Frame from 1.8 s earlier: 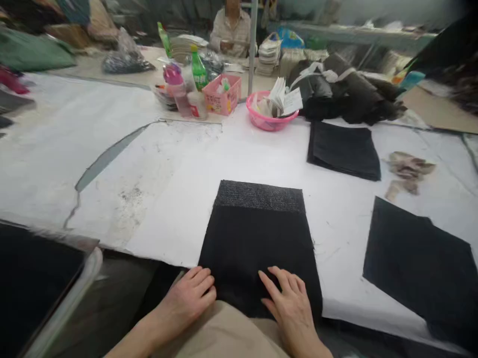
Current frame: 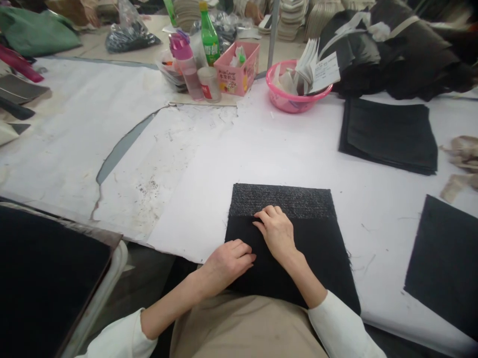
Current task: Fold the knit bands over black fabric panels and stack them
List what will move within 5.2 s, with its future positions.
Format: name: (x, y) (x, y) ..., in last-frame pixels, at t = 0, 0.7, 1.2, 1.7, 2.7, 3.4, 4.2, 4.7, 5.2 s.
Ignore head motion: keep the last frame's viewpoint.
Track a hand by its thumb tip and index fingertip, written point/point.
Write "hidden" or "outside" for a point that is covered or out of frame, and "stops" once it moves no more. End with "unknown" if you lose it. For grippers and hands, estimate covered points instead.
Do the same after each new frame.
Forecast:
left hand: (252, 263)/(255, 259) (243, 224)/(243, 209) (247, 227)/(242, 225) (247, 226)/(242, 224) (233, 215)/(235, 214) (229, 220)/(236, 218) stops
right hand: (256, 221)/(257, 218) (259, 223)/(258, 227) (269, 225)/(275, 222) (348, 221)/(362, 230) (255, 219)/(249, 215) (256, 219)/(247, 215) stops

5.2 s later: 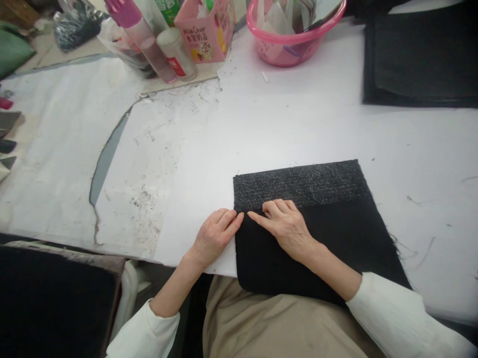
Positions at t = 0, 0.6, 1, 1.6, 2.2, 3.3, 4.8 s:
black fabric panel: (312, 252) (313, 253) (312, 253) (313, 252) (315, 252) (322, 252) (330, 253)
left hand: (235, 225)/(245, 216) (243, 228)/(252, 215) (243, 229)/(253, 214) (251, 228)/(262, 213) (263, 227)/(276, 213) (286, 220)/(304, 210) (325, 216)/(342, 207)
right hand: (263, 219)/(250, 213) (265, 221)/(256, 215) (273, 217)/(262, 214) (289, 217)/(278, 212) (301, 214)/(290, 211) (336, 213)/(324, 210) (376, 210)/(361, 205)

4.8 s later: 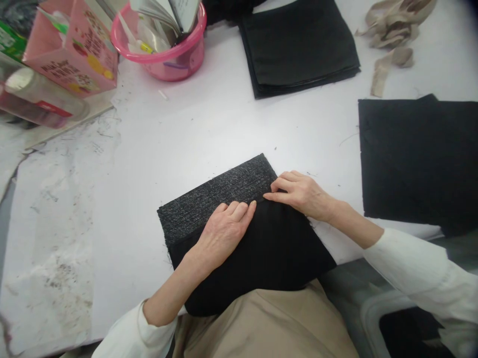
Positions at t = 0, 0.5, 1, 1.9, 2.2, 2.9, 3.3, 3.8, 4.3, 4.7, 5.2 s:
black fabric panel: (248, 254) (248, 251) (248, 251) (248, 251) (248, 254) (243, 252) (243, 260) (247, 265) (242, 284) (247, 277) (248, 277)
left hand: (241, 217)/(254, 203) (250, 214)/(265, 199) (259, 209)/(272, 195) (263, 206)/(277, 191) (266, 207)/(280, 189) (234, 227)/(243, 211) (167, 276)/(168, 256) (184, 259)/(188, 251) (209, 242)/(210, 226) (170, 266)/(174, 265) (159, 277)/(164, 276)
right hand: (276, 197)/(266, 196) (285, 192)/(273, 193) (290, 191)/(278, 192) (291, 191)/(281, 190) (295, 192)/(283, 188) (298, 195)/(279, 187) (297, 195)/(281, 188) (258, 206)/(259, 205) (251, 231)/(256, 228) (261, 216)/(265, 212) (267, 209)/(272, 208)

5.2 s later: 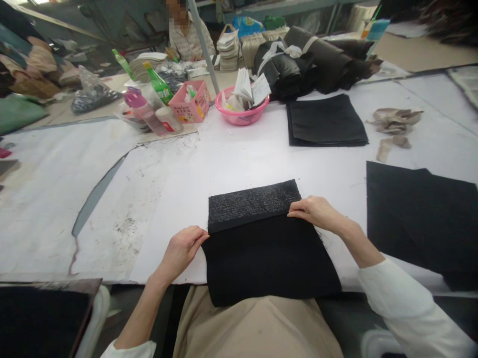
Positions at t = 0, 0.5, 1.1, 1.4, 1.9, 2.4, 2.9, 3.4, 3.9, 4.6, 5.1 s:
black fabric panel: (267, 259) (272, 258) (262, 254) (192, 239) (179, 231) (181, 220) (184, 213) (183, 214) (180, 212) (174, 211) (174, 211)
black fabric panel: hidden hidden hidden (254, 256) (254, 256) (254, 256) (254, 256) (254, 256) (254, 256) (257, 243) (254, 237)
left hand: (207, 237)/(206, 241) (279, 224)/(276, 208) (237, 219)/(234, 230) (130, 197)/(139, 205) (138, 207)/(137, 218) (143, 199)/(139, 203) (147, 192)/(145, 199) (150, 208)/(136, 206) (137, 235)/(119, 230) (230, 242)/(231, 233) (231, 242)/(231, 232)
right hand: (290, 213)/(293, 216) (291, 219)/(290, 219) (292, 220)/(296, 221) (294, 222)/(297, 222) (302, 220)/(308, 203) (304, 220)/(310, 205) (307, 218)/(310, 205) (309, 217)/(312, 204) (312, 220)/(313, 205) (235, 222)/(235, 218) (234, 220)/(235, 219)

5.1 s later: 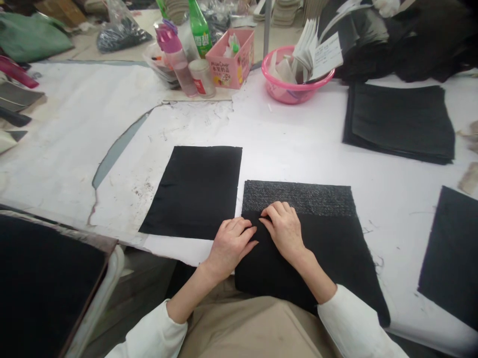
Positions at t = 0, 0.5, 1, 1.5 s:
black fabric panel: (306, 261) (307, 258) (313, 263) (319, 267)
left hand: (255, 241)/(257, 231) (254, 237)/(257, 228) (250, 218)/(249, 209) (251, 218)/(246, 218)

